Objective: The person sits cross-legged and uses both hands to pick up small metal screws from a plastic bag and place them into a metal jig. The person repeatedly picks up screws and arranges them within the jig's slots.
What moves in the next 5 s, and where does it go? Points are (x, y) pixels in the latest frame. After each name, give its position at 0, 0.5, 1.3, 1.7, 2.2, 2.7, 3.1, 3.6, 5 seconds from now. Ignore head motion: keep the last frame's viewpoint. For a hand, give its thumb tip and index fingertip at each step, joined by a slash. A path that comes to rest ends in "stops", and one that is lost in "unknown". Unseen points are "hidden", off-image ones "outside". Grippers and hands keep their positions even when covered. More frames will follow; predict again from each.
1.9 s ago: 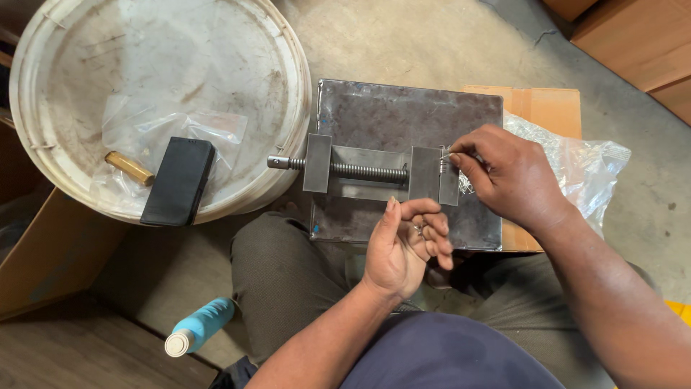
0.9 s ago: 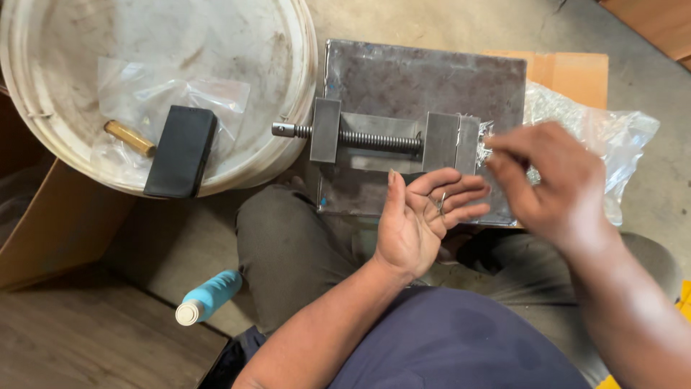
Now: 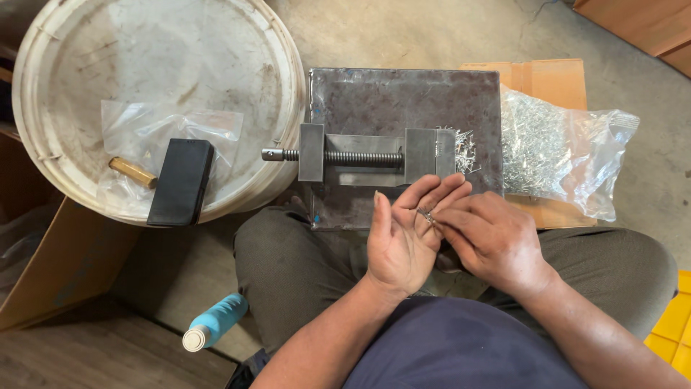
small silver screw: hidden (447, 203) (437, 155) (438, 152) (443, 136) (438, 132) hidden hidden hidden
left hand: (374, 194)/(435, 179) (434, 203)/(442, 213) (428, 196)/(438, 206) (432, 197)/(442, 206) (428, 195)/(442, 207) (395, 187)/(439, 195) (377, 189)/(436, 191) (379, 191)/(444, 188) (436, 202)/(446, 215)
right hand: (442, 228)/(439, 215) (457, 206)/(452, 203) (447, 159)/(449, 151) (448, 157)/(449, 149) (453, 138)/(454, 130) (452, 140)/(447, 127) (451, 200)/(447, 185) (438, 227)/(428, 206) (456, 206)/(455, 197)

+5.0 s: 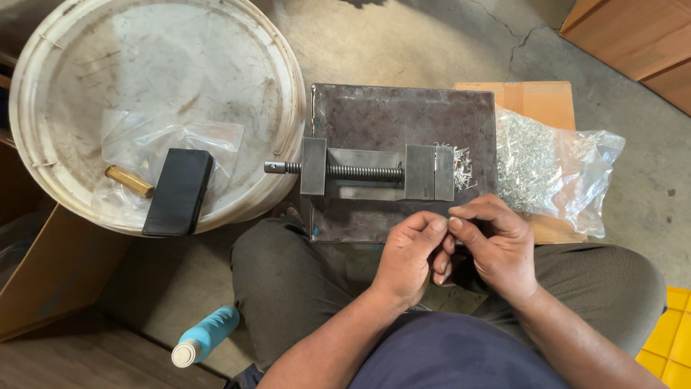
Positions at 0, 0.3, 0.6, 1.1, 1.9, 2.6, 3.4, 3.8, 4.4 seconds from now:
small silver screw: (448, 218) (444, 218) (457, 174) (439, 153) (446, 149) hidden hidden hidden hidden
left hand: (435, 219)/(446, 232) (430, 217)/(437, 231) (418, 210)/(436, 218) (415, 206)/(437, 214) (391, 202)/(437, 211) (387, 211)/(442, 208) (432, 216)/(447, 219) (442, 219)/(451, 216) (452, 229)/(449, 236)
right hand: (455, 223)/(454, 214) (455, 224)/(451, 214) (465, 183)/(467, 175) (451, 156)/(452, 148) (463, 167)/(461, 153) (438, 246)/(431, 230) (459, 220)/(458, 216) (457, 224)/(451, 225) (464, 238)/(462, 224)

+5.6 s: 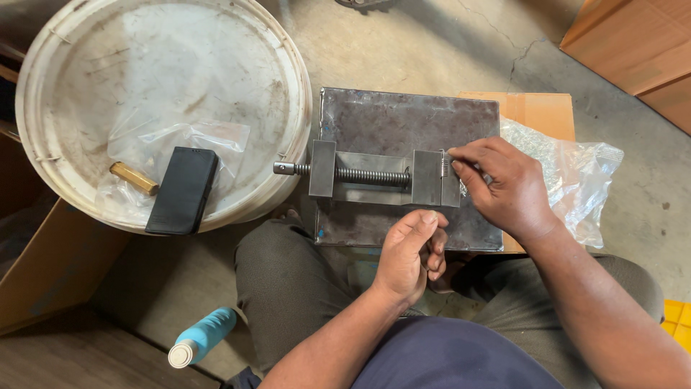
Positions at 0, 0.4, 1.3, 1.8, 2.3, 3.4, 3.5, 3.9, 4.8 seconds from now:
small silver screw: hidden hidden (452, 224) (451, 231) (453, 156) (445, 156) (445, 156) (445, 159) hidden
left hand: (428, 214)/(440, 226) (385, 209)/(438, 214) (435, 220)/(447, 229) (440, 226)/(443, 241) (427, 217)/(437, 228) (421, 213)/(440, 224) (422, 213)/(440, 224) (408, 209)/(437, 220) (392, 214)/(440, 212)
right hand: (456, 165)/(455, 153) (456, 232)/(458, 219) (462, 232)/(460, 222) (458, 239)/(460, 226) (465, 166)/(466, 158) (454, 164)/(456, 154) (453, 165)/(455, 155) (451, 165)/(449, 154) (440, 257)/(435, 242)

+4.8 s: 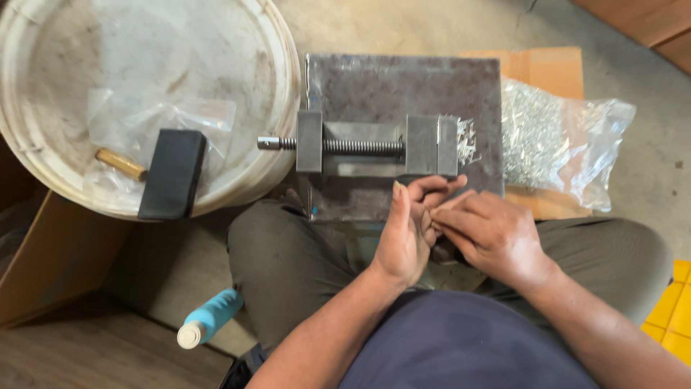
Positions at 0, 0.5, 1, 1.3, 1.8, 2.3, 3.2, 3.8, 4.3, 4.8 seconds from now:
small silver screw: hidden hidden (449, 198) (452, 200) (457, 122) (449, 124) hidden hidden hidden hidden
small silver screw: hidden hidden hidden hidden (451, 196) (449, 195) (446, 194) (468, 152) (449, 124) (449, 122)
left hand: (393, 186)/(443, 183) (434, 193)/(452, 202) (435, 194)/(447, 203) (439, 197)/(450, 208) (438, 191)/(447, 202) (438, 190)/(447, 201) (433, 189)/(445, 198) (431, 191)/(442, 197) (438, 193)/(444, 196) (440, 192)/(445, 193)
right hand: (443, 229)/(438, 214) (455, 208)/(458, 201) (458, 202)/(455, 197) (460, 204)/(460, 200) (472, 126)/(476, 120) (458, 128)/(461, 121) (461, 191)/(462, 175) (471, 158)/(474, 151) (460, 126)/(464, 121) (458, 125)/(462, 120)

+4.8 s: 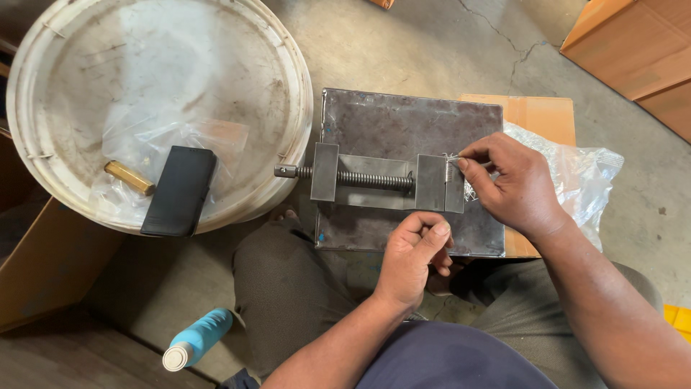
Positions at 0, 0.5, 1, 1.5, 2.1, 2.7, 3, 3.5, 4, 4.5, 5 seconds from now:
small silver screw: hidden hidden hidden hidden hidden hidden hidden hidden (454, 238) (447, 163) (447, 172)
left hand: (442, 225)/(446, 227) (443, 226)/(448, 227) (441, 227)/(444, 230) (439, 222)/(440, 224) (418, 229)/(420, 232) (437, 238)/(434, 234) (443, 241)/(440, 236) (457, 247)/(455, 251) (442, 233)/(450, 252) (450, 236)/(449, 247) (453, 237)/(451, 246)
right hand: (461, 163)/(464, 159) (459, 164)/(463, 159) (456, 167)/(457, 157) (463, 168)/(455, 152) (491, 182)/(490, 173) (477, 206)/(478, 200) (475, 222)/(481, 217) (461, 252)/(467, 247) (464, 237)/(468, 232) (455, 165)/(458, 160) (458, 175)/(461, 169)

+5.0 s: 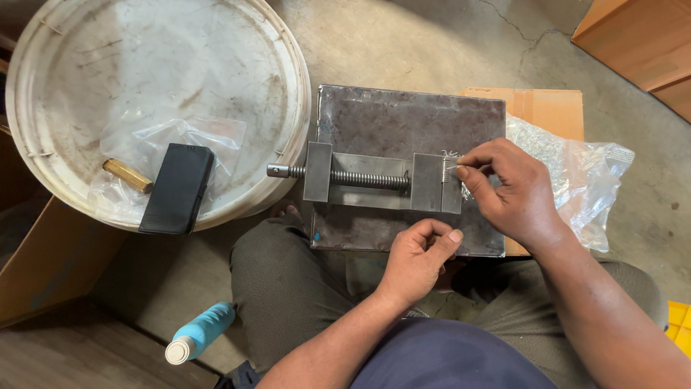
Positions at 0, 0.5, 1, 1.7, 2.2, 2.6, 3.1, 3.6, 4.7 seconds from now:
small silver screw: (451, 168) (449, 182) (447, 181) (445, 179) (443, 180) (443, 181) (446, 177) stops
left hand: (458, 233)/(456, 242) (458, 235)/(456, 243) (459, 234)/(458, 241) (461, 235)/(459, 241) (460, 239)/(459, 245) (466, 248)/(457, 250) (260, 140)/(248, 140) (262, 142)/(283, 147) (290, 145)/(270, 152)
right hand: (463, 171)/(466, 164) (457, 183)/(461, 177) (453, 182)/(459, 176) (452, 180)/(457, 174) (452, 182)/(456, 176) (452, 182)/(456, 177) (450, 180)/(454, 173) (458, 176)/(462, 170) (454, 176)/(460, 169)

